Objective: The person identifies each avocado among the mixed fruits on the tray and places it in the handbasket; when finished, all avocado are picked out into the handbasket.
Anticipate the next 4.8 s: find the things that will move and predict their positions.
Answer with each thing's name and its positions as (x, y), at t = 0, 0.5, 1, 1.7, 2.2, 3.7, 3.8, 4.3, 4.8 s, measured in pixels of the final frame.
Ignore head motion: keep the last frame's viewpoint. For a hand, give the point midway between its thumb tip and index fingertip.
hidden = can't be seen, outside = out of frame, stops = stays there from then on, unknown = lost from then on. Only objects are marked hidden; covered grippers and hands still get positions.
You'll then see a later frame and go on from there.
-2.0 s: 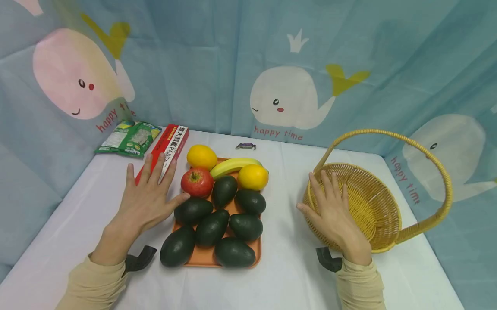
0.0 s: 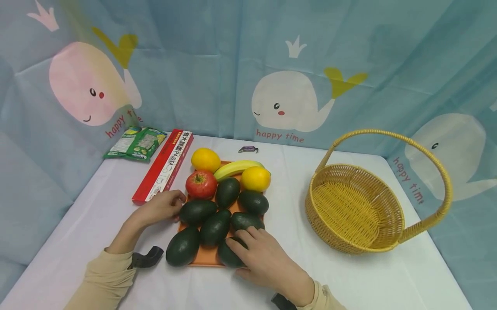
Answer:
dark green avocado: (235, 253) (277, 212) (338, 202) (340, 213) (344, 231) stops
dark green avocado: (247, 224) (247, 224) (247, 224) (247, 224) (244, 227) (328, 193) (324, 197) stops
right hand: (225, 261) (269, 214) (334, 199) (304, 193) (228, 245) (321, 190) (319, 193) (310, 190) (240, 226)

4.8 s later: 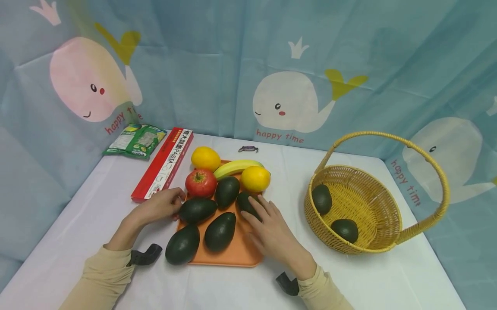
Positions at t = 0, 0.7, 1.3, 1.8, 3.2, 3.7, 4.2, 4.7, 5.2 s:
dark green avocado: (251, 206) (252, 208) (304, 188) (344, 197) (342, 207) stops
dark green avocado: (220, 232) (220, 232) (220, 232) (220, 232) (216, 234) (218, 234) (289, 195) (358, 196) (365, 210)
right hand: (239, 224) (241, 226) (297, 192) (343, 193) (208, 237) (210, 236) (281, 196) (356, 192) (359, 206)

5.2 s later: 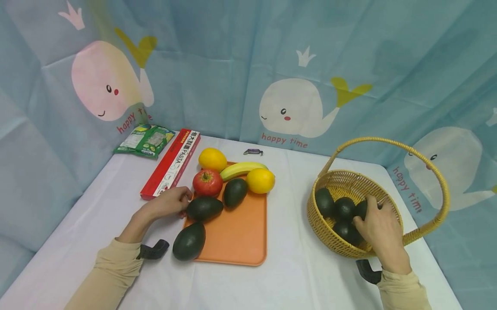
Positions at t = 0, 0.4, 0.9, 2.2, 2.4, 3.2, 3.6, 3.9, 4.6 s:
dark green avocado: (367, 212) (364, 222) hidden (370, 228) stops
dark green avocado: (235, 193) (235, 193) (235, 193) (236, 204) (239, 212) (339, 208) (336, 214) (333, 214) hidden
right hand: (361, 209) (358, 217) (331, 201) (225, 207) (228, 214) (332, 205) (332, 212) (332, 213) (298, 208)

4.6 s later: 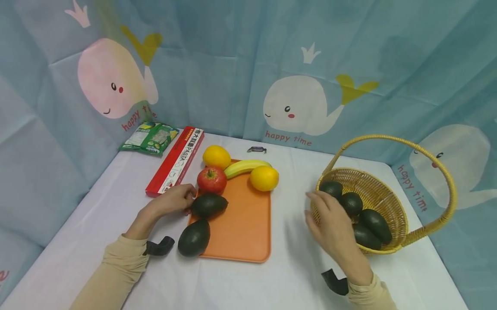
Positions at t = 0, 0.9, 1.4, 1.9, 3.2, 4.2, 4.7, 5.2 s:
dark green avocado: (194, 238) (193, 237) (214, 238) (328, 203) (355, 212) stops
dark green avocado: (209, 206) (209, 206) (209, 206) (209, 206) (209, 206) (206, 207) (209, 215) (220, 223)
right hand: (302, 205) (178, 255) (203, 246) (319, 202) (353, 211) (208, 228) (199, 226) (209, 227)

